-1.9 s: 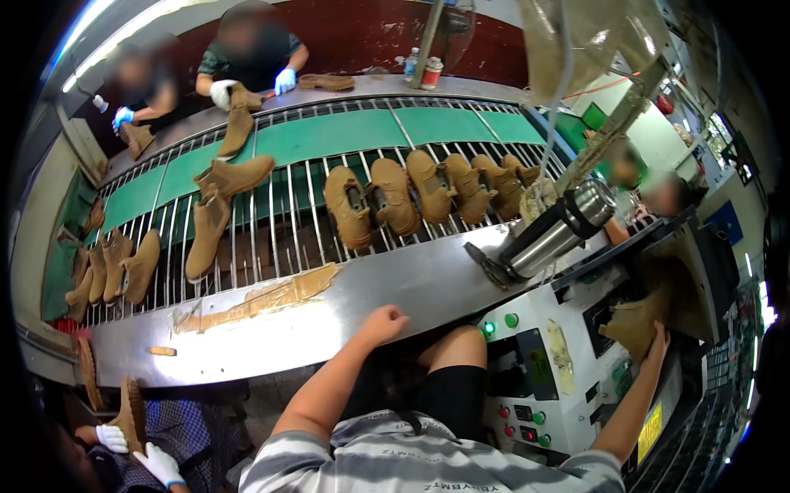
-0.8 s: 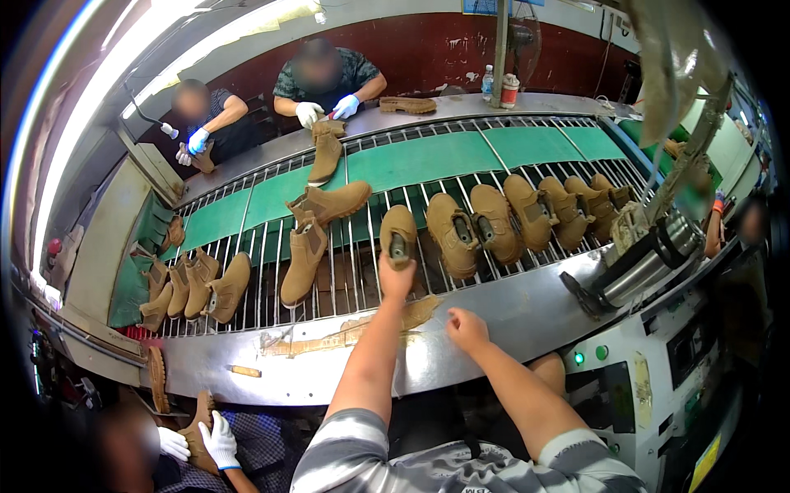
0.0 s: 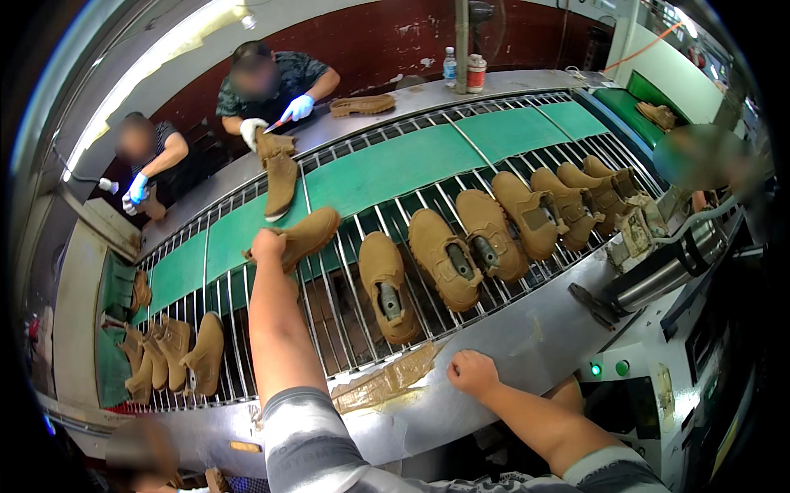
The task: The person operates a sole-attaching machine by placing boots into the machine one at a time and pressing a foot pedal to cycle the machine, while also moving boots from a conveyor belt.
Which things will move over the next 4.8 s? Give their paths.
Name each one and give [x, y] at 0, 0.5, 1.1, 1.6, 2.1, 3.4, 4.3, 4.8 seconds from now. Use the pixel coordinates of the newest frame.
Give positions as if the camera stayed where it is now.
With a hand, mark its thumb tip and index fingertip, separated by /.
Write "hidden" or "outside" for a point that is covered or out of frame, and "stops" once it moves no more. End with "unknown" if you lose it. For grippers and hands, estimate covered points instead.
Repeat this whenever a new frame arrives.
tan suede boot: [302, 238] [308, 231] [504, 491] [614, 448] [653, 413] [492, 379] [581, 428] [722, 322]
left hand: [281, 237]/[273, 237] [273, 219]/[267, 224] [391, 488]/[400, 483] [548, 479]/[549, 450] [622, 431]/[624, 413] [453, 407]/[442, 402] [550, 442]/[553, 431] [460, 379]/[455, 385]
right hand: [453, 365]/[458, 366] [443, 366]/[449, 365] outside/[462, 481] [597, 483]/[614, 435] [658, 461]/[674, 406] [708, 325]/[714, 330] [605, 447]/[612, 398] [741, 319]/[752, 313]

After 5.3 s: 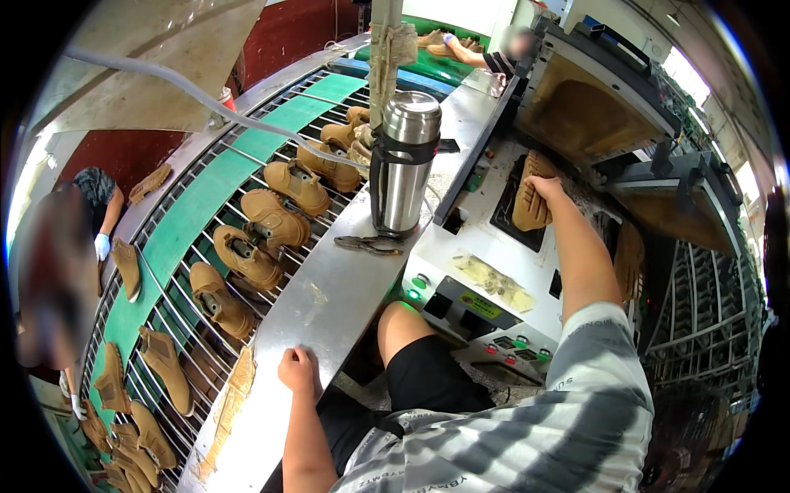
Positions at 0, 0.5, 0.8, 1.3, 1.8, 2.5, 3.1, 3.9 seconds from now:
tan suede boot: [630, 259] [630, 259] [630, 259] [628, 260] [649, 264] [494, 339] [213, 386] [200, 320]
left hand: [298, 347]/[300, 357] [297, 344]/[297, 351] [338, 314]/[339, 313] [370, 303]/[377, 299] [293, 377]/[294, 377] [420, 413]/[410, 360] [219, 411]/[214, 392] [230, 328]/[203, 331]
right hand: [528, 179]/[555, 178] [519, 197]/[539, 194] [539, 222]/[552, 206] [620, 265]/[643, 259] [635, 284]/[657, 275] [496, 365]/[483, 334] [353, 414]/[354, 409] [300, 357]/[302, 355]

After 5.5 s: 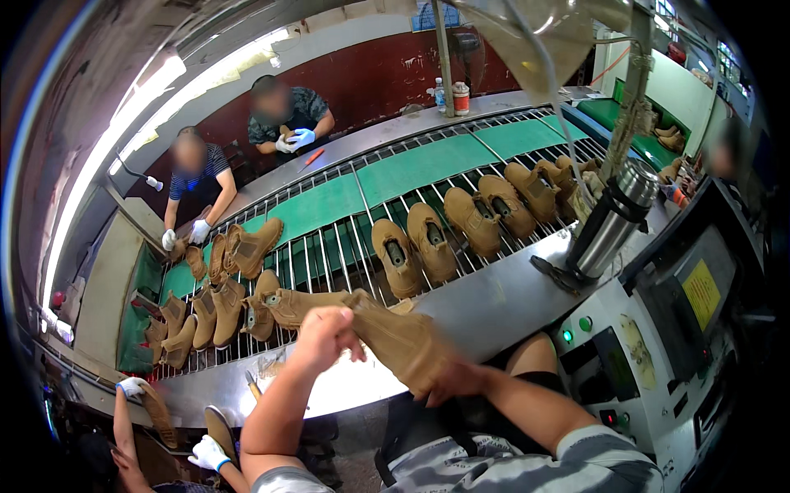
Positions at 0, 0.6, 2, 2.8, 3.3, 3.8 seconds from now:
tan suede boot: [401, 345] [592, 443] [738, 397] [726, 395] [726, 395] hidden
left hand: [347, 310]/[346, 330] [537, 492]/[520, 485] [464, 331]/[458, 336] [575, 395]/[570, 394] [603, 426]/[597, 429] [440, 372]/[445, 380]
right hand: [437, 351]/[417, 360] [590, 411]/[551, 392] unknown

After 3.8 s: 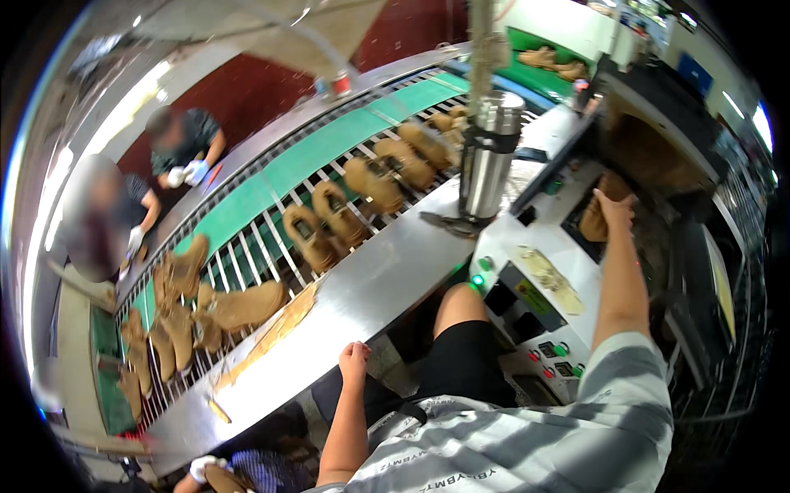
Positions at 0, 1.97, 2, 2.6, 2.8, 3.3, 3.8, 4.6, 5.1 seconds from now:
tan suede boot: [602, 207] [285, 237] stops
tan suede boot: [244, 306] [244, 306] [267, 297] [265, 291] [275, 312] [387, 321] [526, 301] [605, 212] [602, 207]
left hand: [357, 342]/[365, 349] [252, 272]/[240, 272] [242, 277]/[228, 279] [247, 290]/[236, 300] [236, 308]/[225, 325] [329, 332]/[342, 329] [476, 323]/[480, 313] [369, 300]/[368, 311] [370, 299]/[368, 308]
right hand: [596, 192]/[635, 196] [368, 297]/[366, 281] [369, 296]/[368, 281] [362, 304]/[363, 284] [328, 352]/[333, 307] [401, 360]/[424, 292] [534, 324]/[563, 272] [603, 193]/[626, 192] [585, 200]/[609, 196]

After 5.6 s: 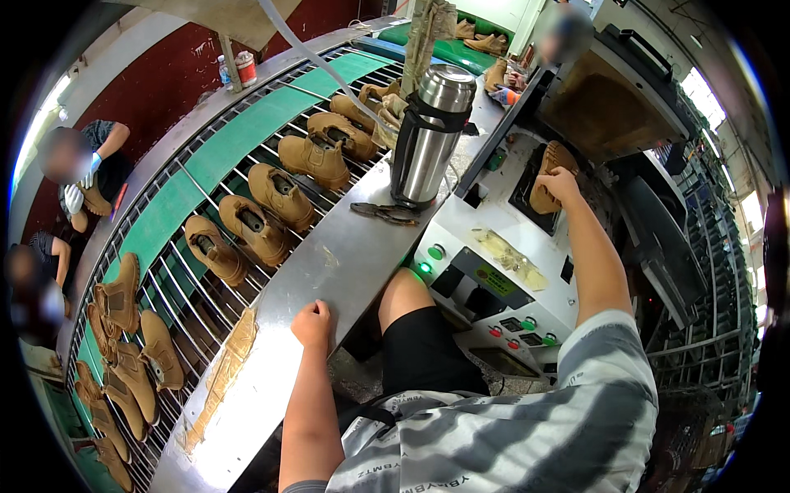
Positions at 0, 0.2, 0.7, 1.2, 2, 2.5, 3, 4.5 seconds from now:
tan suede boot: hidden hidden [637, 261] [638, 262] [634, 323] [405, 341] [190, 319] [215, 272]
tan suede boot: [121, 295] [121, 295] [121, 295] [121, 295] [121, 295] [121, 295] [121, 295] [148, 307]
left hand: [320, 302]/[319, 312] [319, 303]/[318, 312] [322, 302]/[319, 307] [409, 270]/[414, 266] [350, 331]/[346, 329] [361, 395]/[365, 342] [195, 340]/[185, 333] [125, 291]/[127, 302]
right hand: [540, 181]/[550, 175] [538, 182]/[551, 173] [554, 239]/[566, 222] [629, 272]/[652, 268] [607, 319]/[619, 313] [423, 374]/[405, 347] [327, 352]/[331, 345] [301, 330]/[299, 326]

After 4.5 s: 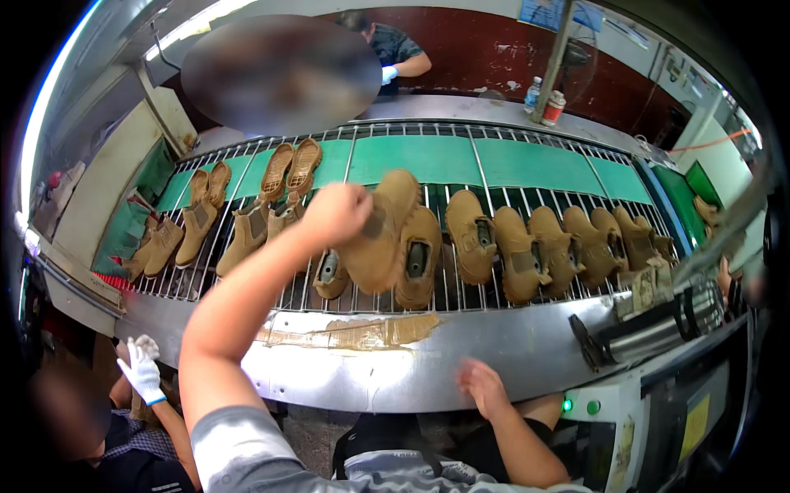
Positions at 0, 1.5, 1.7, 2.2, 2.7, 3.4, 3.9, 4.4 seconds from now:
tan suede boot: [380, 234] hidden hidden outside outside outside hidden hidden
left hand: [369, 199]/[358, 206] [537, 471]/[535, 468] [541, 464]/[538, 462] [536, 457]/[534, 457] [536, 467]/[535, 463] [561, 458]/[556, 458] [445, 363]/[443, 365] [451, 365]/[447, 368]

